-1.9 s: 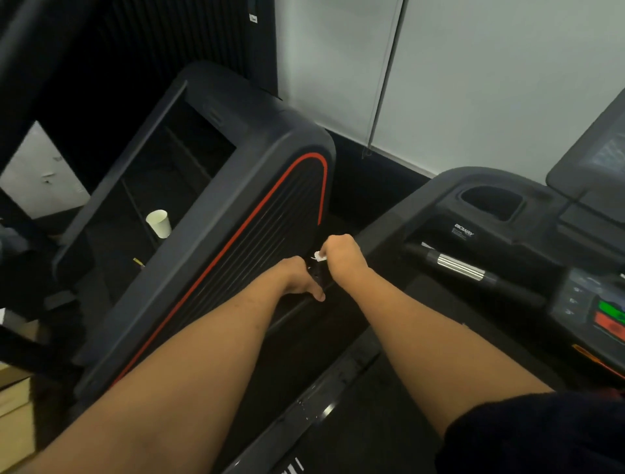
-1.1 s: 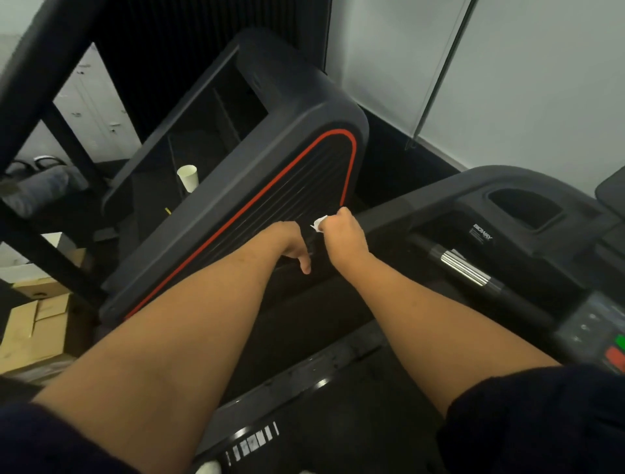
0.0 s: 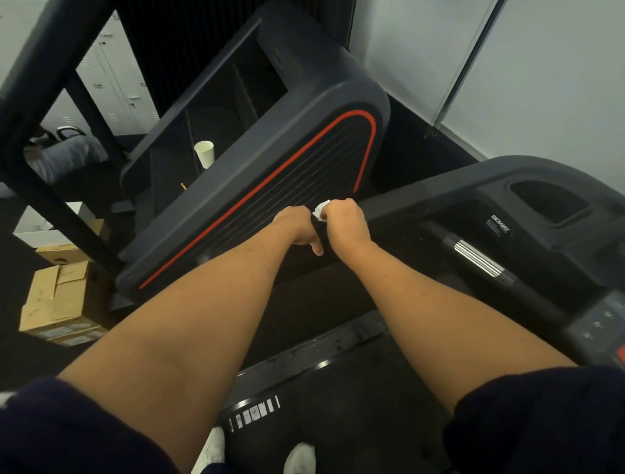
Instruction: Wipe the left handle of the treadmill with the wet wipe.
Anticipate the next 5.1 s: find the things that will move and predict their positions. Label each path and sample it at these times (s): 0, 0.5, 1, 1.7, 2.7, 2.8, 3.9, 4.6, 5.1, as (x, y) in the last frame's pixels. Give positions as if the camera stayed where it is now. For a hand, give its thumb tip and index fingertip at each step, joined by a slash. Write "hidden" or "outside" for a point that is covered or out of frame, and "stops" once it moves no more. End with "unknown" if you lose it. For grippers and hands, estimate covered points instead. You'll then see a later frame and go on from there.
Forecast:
white wet wipe: (320, 210) (324, 208) (335, 206) (336, 205) (313, 211) (323, 210) (300, 215) (308, 218) (306, 217)
left hand: (320, 253)/(308, 231) (319, 254)/(307, 232) (319, 251)/(308, 230) (320, 250)/(303, 228) (301, 255)/(289, 237) (301, 254)/(287, 236) (292, 261)/(297, 250) (299, 212)/(318, 212) (293, 214)/(307, 217)
right hand: (332, 216)/(332, 215) (331, 218)/(343, 209) (346, 209)/(345, 207) (340, 206)/(359, 199) (312, 222)/(324, 218) (324, 218)/(342, 221) (301, 226)/(306, 215) (310, 226)/(316, 208) (313, 222)/(313, 218)

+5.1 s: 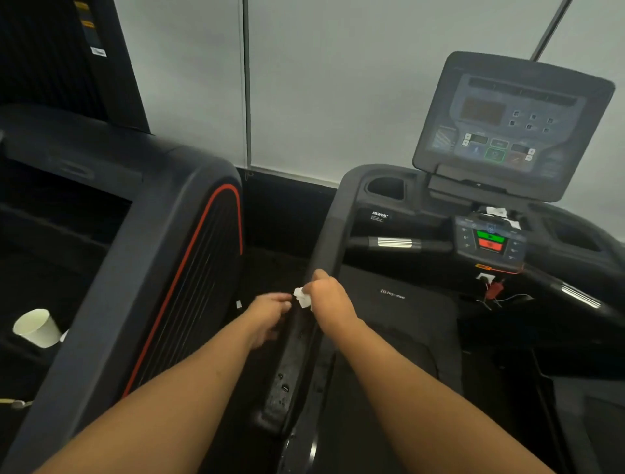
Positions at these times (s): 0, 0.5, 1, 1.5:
white wet wipe: (303, 297) (291, 302) (290, 310) (291, 311)
left hand: (286, 304)/(297, 297) (288, 307)/(298, 328) (291, 322)/(295, 341) (282, 333)/(282, 341)
right hand: (315, 296)/(308, 293) (306, 296)/(301, 298) (300, 308)/(301, 302) (301, 306)/(299, 303)

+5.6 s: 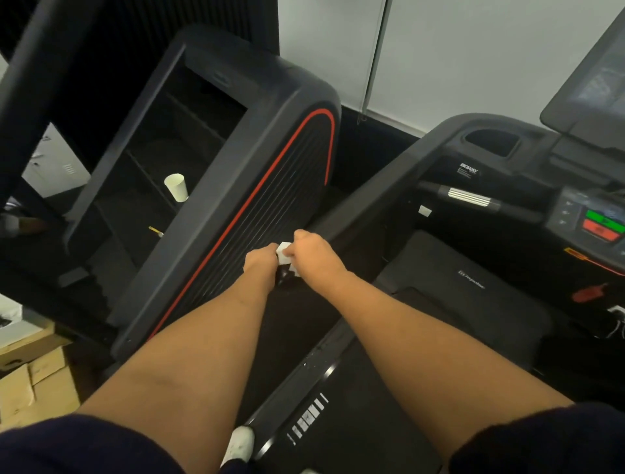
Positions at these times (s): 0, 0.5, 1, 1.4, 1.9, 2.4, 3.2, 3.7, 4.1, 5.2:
white wet wipe: (285, 254) (282, 252) (279, 258) (302, 241) (296, 250) (320, 234) (350, 212) (349, 222) (353, 224) (323, 240)
left hand: (279, 242)/(277, 251) (284, 250)/(286, 261) (272, 244)/(287, 256) (298, 231)/(297, 247) (301, 238)/(303, 234) (308, 236)/(316, 223) (307, 238)/(320, 221) (307, 237)/(320, 220) (306, 237)/(319, 221) (310, 237)/(313, 227)
right hand: (298, 254)/(292, 250) (290, 263)/(290, 244) (288, 269)/(283, 252) (312, 249)/(311, 239) (308, 263)/(301, 249) (327, 237)/(322, 234) (360, 218)/(354, 213) (354, 223)/(350, 229) (357, 229)/(359, 227) (327, 247)/(323, 250)

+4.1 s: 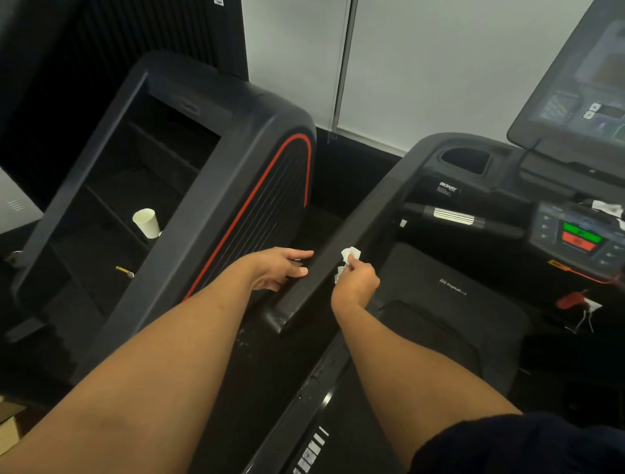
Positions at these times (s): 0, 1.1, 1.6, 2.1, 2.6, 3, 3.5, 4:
white wet wipe: (349, 257) (321, 280) (294, 312) (265, 346) (285, 283) (288, 282) (302, 279) (350, 232)
left hand: (301, 277)/(312, 256) (306, 277)/(306, 263) (260, 267)/(285, 284) (256, 285)/(270, 294) (256, 284)/(273, 296) (271, 272)/(283, 289) (294, 274)/(293, 274) (345, 219)/(347, 219)
right hand: (353, 263)/(355, 260) (326, 287)/(322, 290) (264, 310)/(263, 302) (267, 333)/(267, 338) (295, 282)/(293, 281) (303, 288)/(294, 276) (315, 279)/(320, 266) (371, 232)/(371, 232)

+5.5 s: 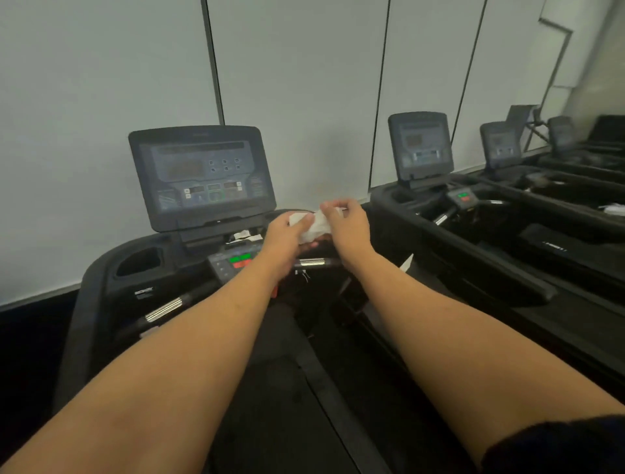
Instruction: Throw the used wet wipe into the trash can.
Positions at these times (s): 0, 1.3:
white wet wipe: (313, 225) outside
left hand: (312, 218)/(312, 220) (487, 445)/(484, 444)
right hand: (326, 205)/(329, 205) outside

